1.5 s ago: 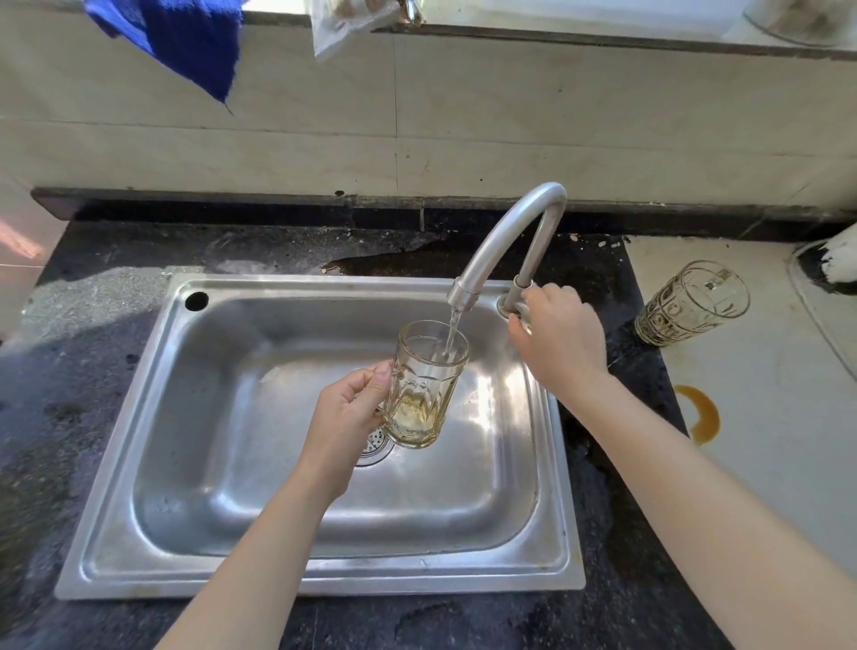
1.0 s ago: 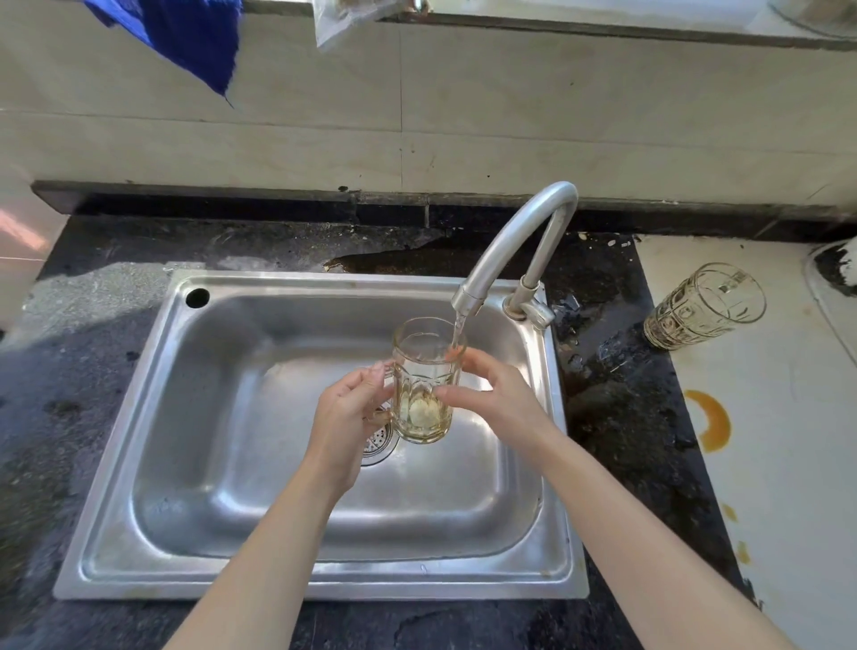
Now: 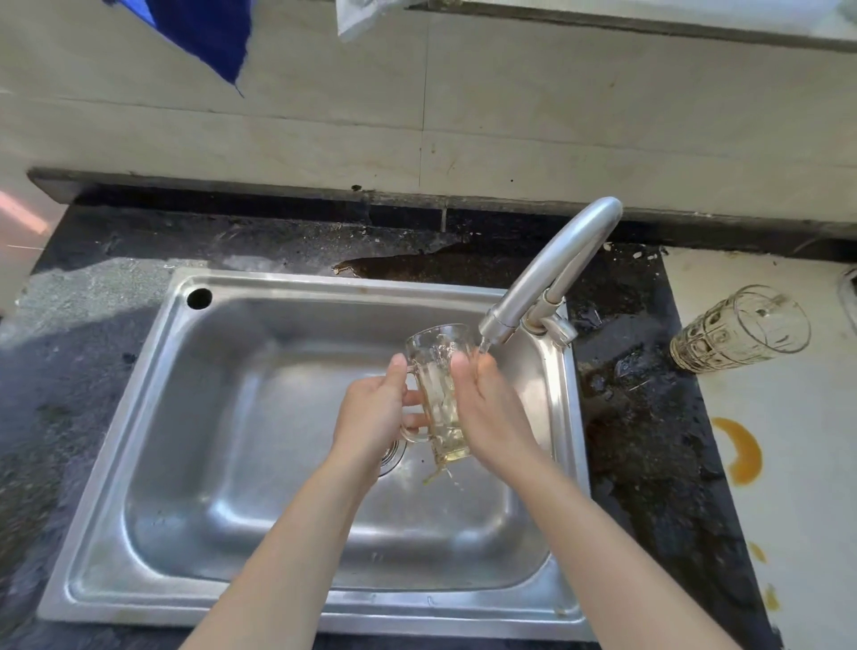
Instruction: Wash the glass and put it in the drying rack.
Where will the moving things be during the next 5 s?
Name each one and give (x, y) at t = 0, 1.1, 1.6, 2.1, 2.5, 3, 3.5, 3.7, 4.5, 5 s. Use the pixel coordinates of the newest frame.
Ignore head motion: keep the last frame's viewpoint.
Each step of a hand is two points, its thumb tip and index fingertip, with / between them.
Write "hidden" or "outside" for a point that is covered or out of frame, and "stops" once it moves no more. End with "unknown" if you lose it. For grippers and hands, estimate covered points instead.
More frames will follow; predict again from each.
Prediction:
clear fluted glass mug: (441, 391) (432, 340) (435, 361) (441, 365) (429, 361) (444, 361) (470, 368) (467, 367) (466, 382) (471, 398)
left hand: (401, 353)/(416, 389) (385, 345)/(406, 366) (400, 315)/(421, 340) (412, 329)/(419, 348) (388, 340)/(393, 359) (419, 355)/(415, 362) (431, 291)/(472, 319) (436, 280)/(479, 309) (449, 295)/(490, 326) (462, 339)/(493, 375)
right hand: (452, 350)/(444, 351) (464, 320)/(446, 342) (442, 338)/(467, 330) (459, 317)/(458, 326) (468, 317)/(465, 327) (498, 305)/(458, 344) (514, 338)/(499, 364) (508, 339)/(515, 371) (497, 337)/(534, 369) (495, 324)/(530, 358)

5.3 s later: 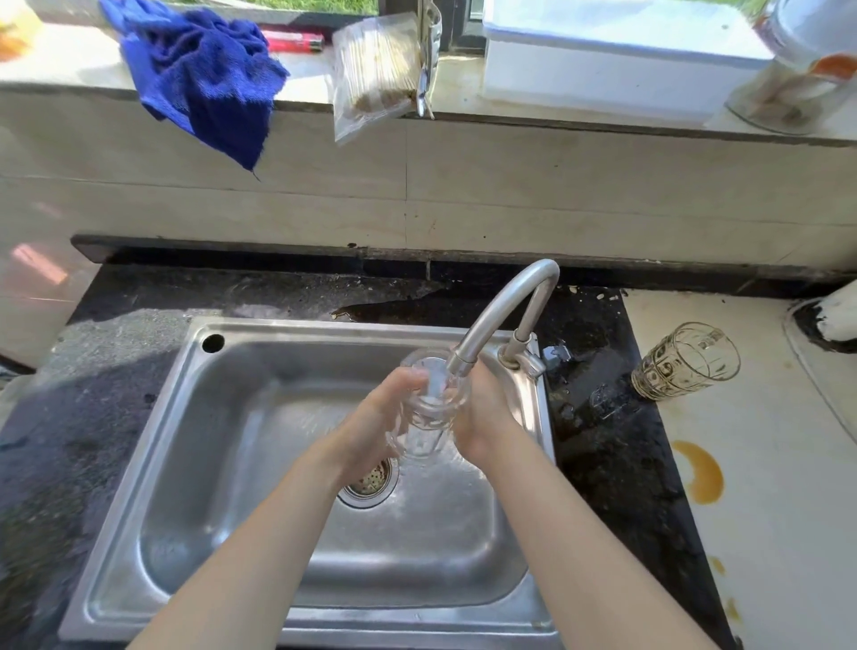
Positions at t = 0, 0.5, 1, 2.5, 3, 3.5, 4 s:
clear fluted glass mug: (428, 406) (428, 418) (433, 435) (450, 413) (439, 413) (446, 445) (440, 497)
left hand: (435, 378)/(450, 390) (411, 364)/(381, 365) (402, 350)/(382, 393) (420, 369)/(450, 392) (407, 372)/(433, 393) (423, 418)/(434, 439) (397, 465)/(401, 458)
right hand: (447, 348)/(417, 369) (429, 372)/(417, 376) (436, 375)/(436, 400) (529, 359)/(531, 360) (543, 359)/(545, 343) (442, 427)/(488, 425) (423, 493)/(496, 457)

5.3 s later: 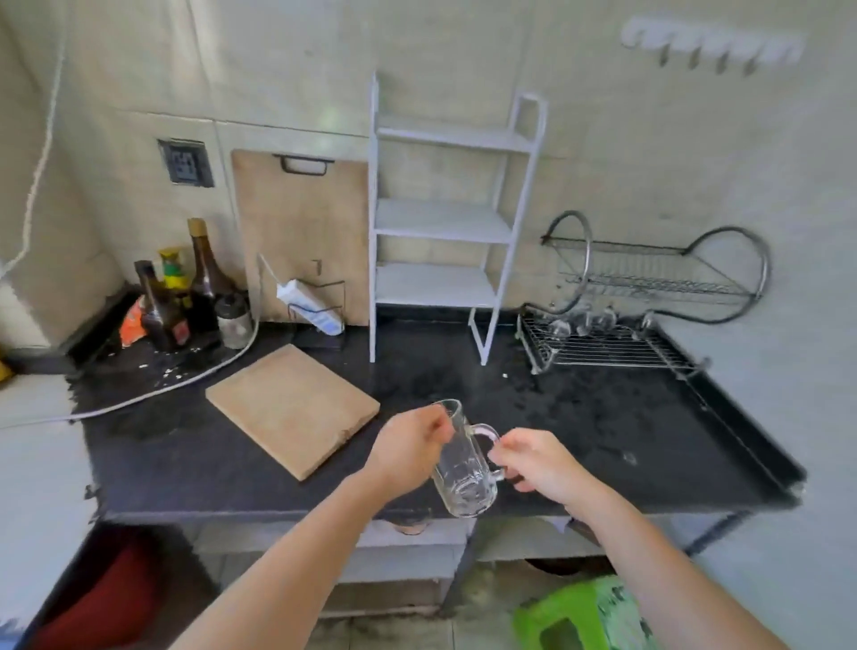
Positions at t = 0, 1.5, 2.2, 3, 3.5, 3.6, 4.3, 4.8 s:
clear fluted glass mug: (461, 462) (633, 321) (607, 309) (607, 308) hidden hidden hidden hidden
left hand: (443, 425)/(440, 444) (575, 343)/(576, 345) (558, 345)/(537, 334) (504, 330)/(510, 342) (236, 428)/(237, 446) (140, 484)/(142, 499) outside outside
right hand: (490, 451)/(489, 457) (640, 340)/(635, 347) (604, 328)/(607, 338) (533, 333)/(536, 329) (318, 405)/(312, 397) (250, 445)/(245, 436) outside outside

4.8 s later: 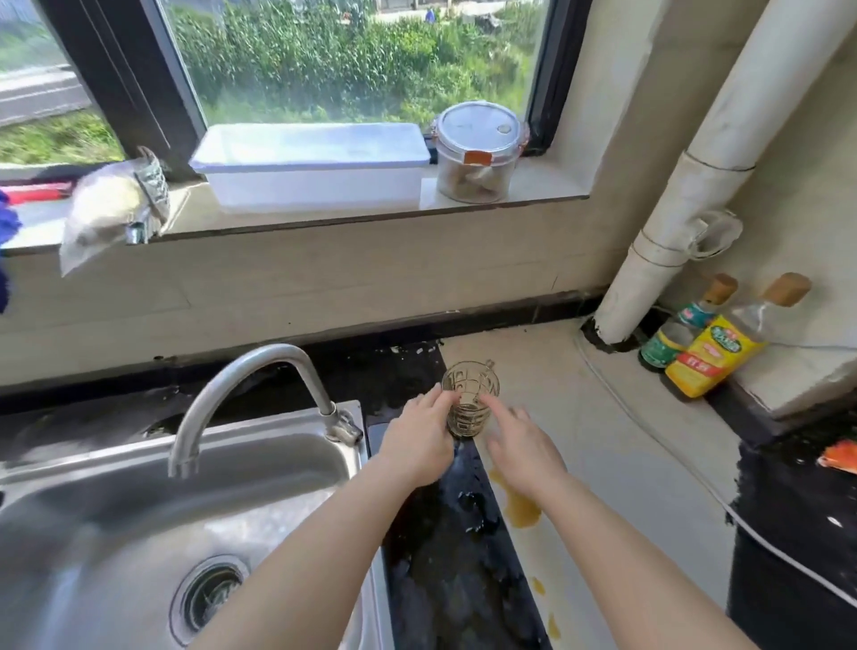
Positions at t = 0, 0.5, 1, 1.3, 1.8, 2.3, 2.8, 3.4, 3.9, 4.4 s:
square-patterned glass mug: (469, 398) (386, 467) (243, 570) (227, 512) (235, 498) (224, 518) (226, 519) (235, 516) (250, 509) (255, 537)
metal faucet handle: (348, 433) (348, 433) (348, 433) (349, 434) (352, 430) (344, 432) (336, 433) (326, 435) stops
left hand: (445, 427)/(459, 394) (331, 464)/(356, 419) (237, 497)/(260, 509) (202, 486)/(192, 517) (195, 508)/(192, 546) (177, 525)/(159, 573) (171, 531)/(151, 572) (170, 540)/(159, 564) (189, 524)/(166, 546) (213, 526)/(205, 539)
right hand: (489, 429)/(479, 392) (391, 497)/(401, 498) (247, 582)/(250, 565) (335, 443)/(341, 421) (356, 439)/(355, 442) (350, 452)/(343, 451) (343, 457)/(337, 442) (209, 569)/(217, 493) (219, 560)/(234, 495) (229, 579)/(242, 531)

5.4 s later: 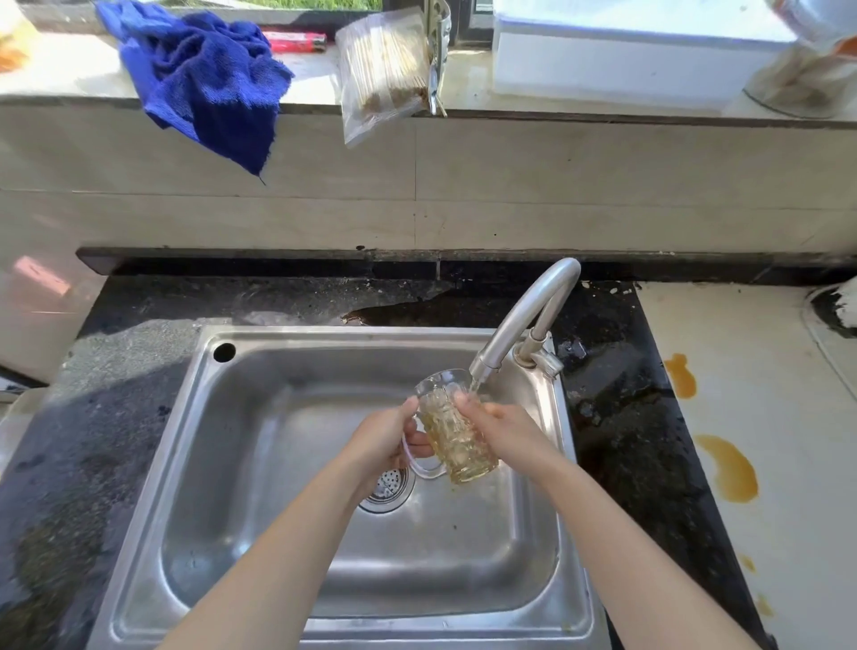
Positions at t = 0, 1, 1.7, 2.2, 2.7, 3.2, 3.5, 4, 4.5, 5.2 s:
square-patterned glass mug: (455, 426) (433, 385) (447, 402) (441, 412) (433, 393) (452, 414) (482, 431) (489, 418) (468, 412) (435, 416)
left hand: (416, 399)/(419, 428) (403, 380)/(412, 404) (411, 360)/(430, 383) (414, 382)/(409, 403) (424, 392)/(423, 385) (425, 354)/(456, 371) (486, 368)/(506, 379) (479, 363)/(501, 372) (473, 377)/(475, 390) (409, 350)/(406, 375)
right hand: (449, 395)/(458, 436) (463, 365)/(453, 367) (466, 365)/(471, 397) (466, 354)/(459, 397) (483, 371)/(467, 410) (474, 386)/(485, 426) (512, 401)/(552, 426) (512, 394)/(545, 429) (507, 390)/(540, 416) (447, 385)/(444, 379)

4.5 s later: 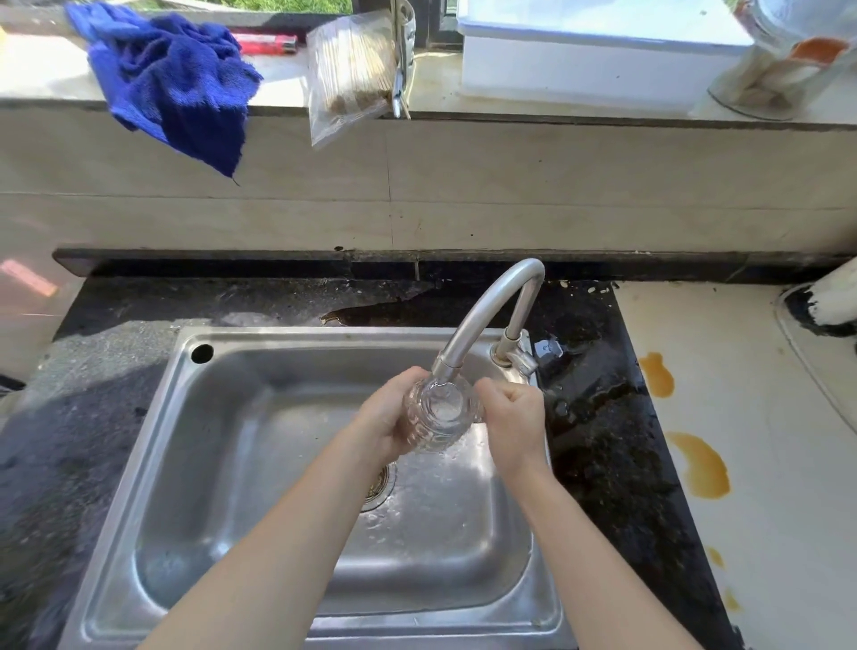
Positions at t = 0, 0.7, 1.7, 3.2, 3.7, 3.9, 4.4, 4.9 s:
square-patterned glass mug: (438, 411) (406, 416) (439, 416) (434, 422) (430, 418) (436, 402) (437, 407) (441, 407)
left hand: (444, 377)/(447, 390) (380, 350)/(377, 375) (402, 356)/(427, 380) (449, 369)/(441, 363) (439, 382)/(460, 398) (430, 358)/(459, 389) (432, 389)/(440, 407) (434, 384)/(443, 405)
right hand: (476, 390)/(504, 415) (418, 385)/(415, 379) (477, 381)/(482, 409) (473, 381)/(470, 394) (473, 389)/(466, 404) (492, 371)/(483, 406) (509, 377)/(519, 381) (522, 350)/(527, 361)

